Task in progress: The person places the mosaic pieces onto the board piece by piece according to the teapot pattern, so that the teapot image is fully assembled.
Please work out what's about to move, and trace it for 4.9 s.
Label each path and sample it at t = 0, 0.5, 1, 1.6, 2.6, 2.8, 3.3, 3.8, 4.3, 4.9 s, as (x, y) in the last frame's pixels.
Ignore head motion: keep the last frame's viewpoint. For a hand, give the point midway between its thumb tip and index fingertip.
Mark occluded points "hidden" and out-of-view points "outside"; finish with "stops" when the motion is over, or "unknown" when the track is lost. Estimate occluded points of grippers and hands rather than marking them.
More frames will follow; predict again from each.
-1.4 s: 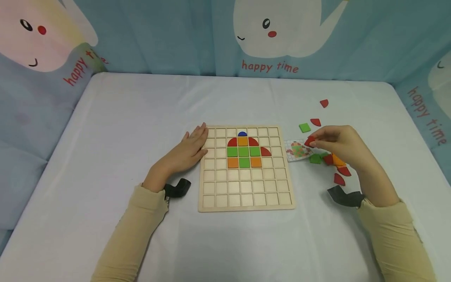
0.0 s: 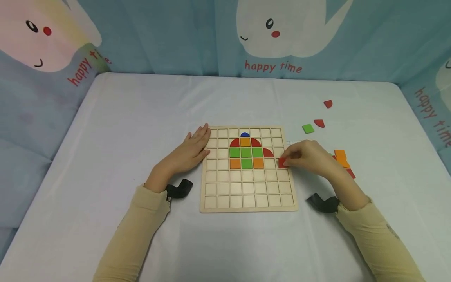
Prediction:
right hand: (279, 164) (278, 165) (279, 164) (284, 160) (313, 153) (324, 149) (341, 148) (341, 151) (330, 156) (327, 160)

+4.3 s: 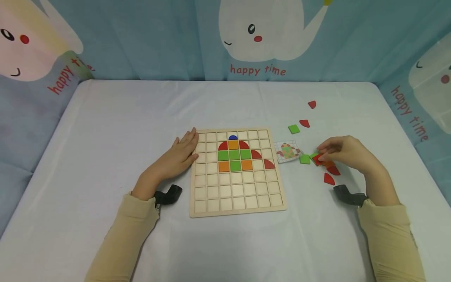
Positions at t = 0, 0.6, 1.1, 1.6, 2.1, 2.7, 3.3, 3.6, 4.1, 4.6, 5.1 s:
red quarter-circle tile: (317, 160) (316, 160) (319, 158) (319, 150) (307, 152) (284, 165) (276, 172) (274, 173) stops
right hand: (316, 155) (314, 158) (316, 161) (317, 152) (306, 152) (280, 165) (274, 172) (273, 173) (272, 173) (272, 173) (281, 164)

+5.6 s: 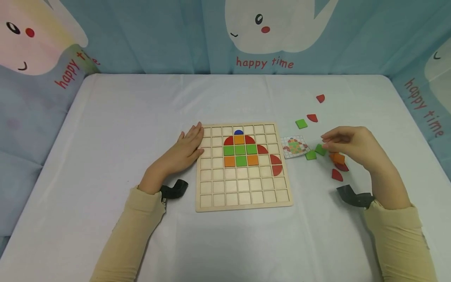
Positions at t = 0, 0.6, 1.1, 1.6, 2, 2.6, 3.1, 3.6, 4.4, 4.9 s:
green square tile: (321, 150) (321, 150) (320, 149) (320, 149) (320, 149) (321, 149) (323, 146) (325, 139) (295, 144) (259, 152)
right hand: (320, 143) (325, 145) (322, 146) (320, 149) (318, 150) (318, 151) (321, 147) (324, 139) (294, 143) (258, 151)

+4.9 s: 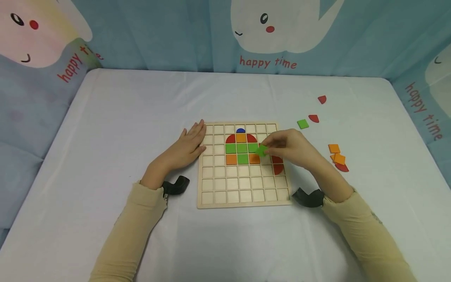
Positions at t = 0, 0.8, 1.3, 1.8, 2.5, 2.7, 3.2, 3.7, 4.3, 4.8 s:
green square tile: (261, 150) (231, 169) stops
right hand: (260, 150) (229, 169) (230, 169) (269, 150) (321, 151) (326, 151) (337, 151) (341, 153) (339, 157) (339, 159)

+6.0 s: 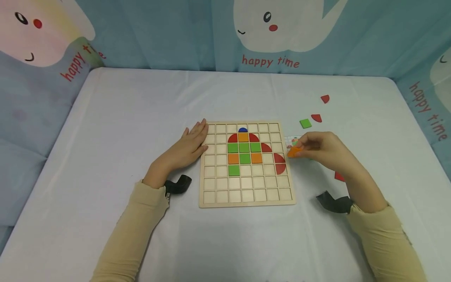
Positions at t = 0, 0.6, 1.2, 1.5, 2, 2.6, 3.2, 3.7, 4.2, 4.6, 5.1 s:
orange square tile: (295, 151) (259, 160) (246, 169) stops
right hand: (294, 152) (258, 161) (243, 169) (243, 170) (242, 169) (257, 162) (309, 148) (318, 148) (314, 151) (312, 155) (316, 157)

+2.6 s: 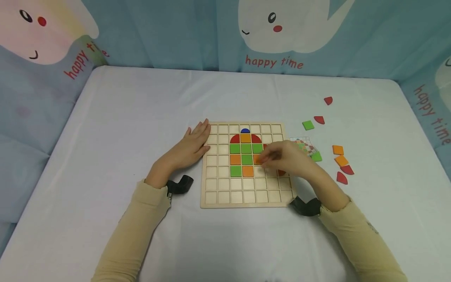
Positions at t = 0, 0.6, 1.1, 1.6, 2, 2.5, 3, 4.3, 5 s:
green square tile: (316, 157) (316, 157) (316, 157) (316, 157) (316, 156) (320, 156) (328, 152) (272, 163) (263, 167)
right hand: (259, 164) (312, 151) (320, 150) (316, 154) (314, 157) (318, 159) (327, 156) (272, 164) (263, 167)

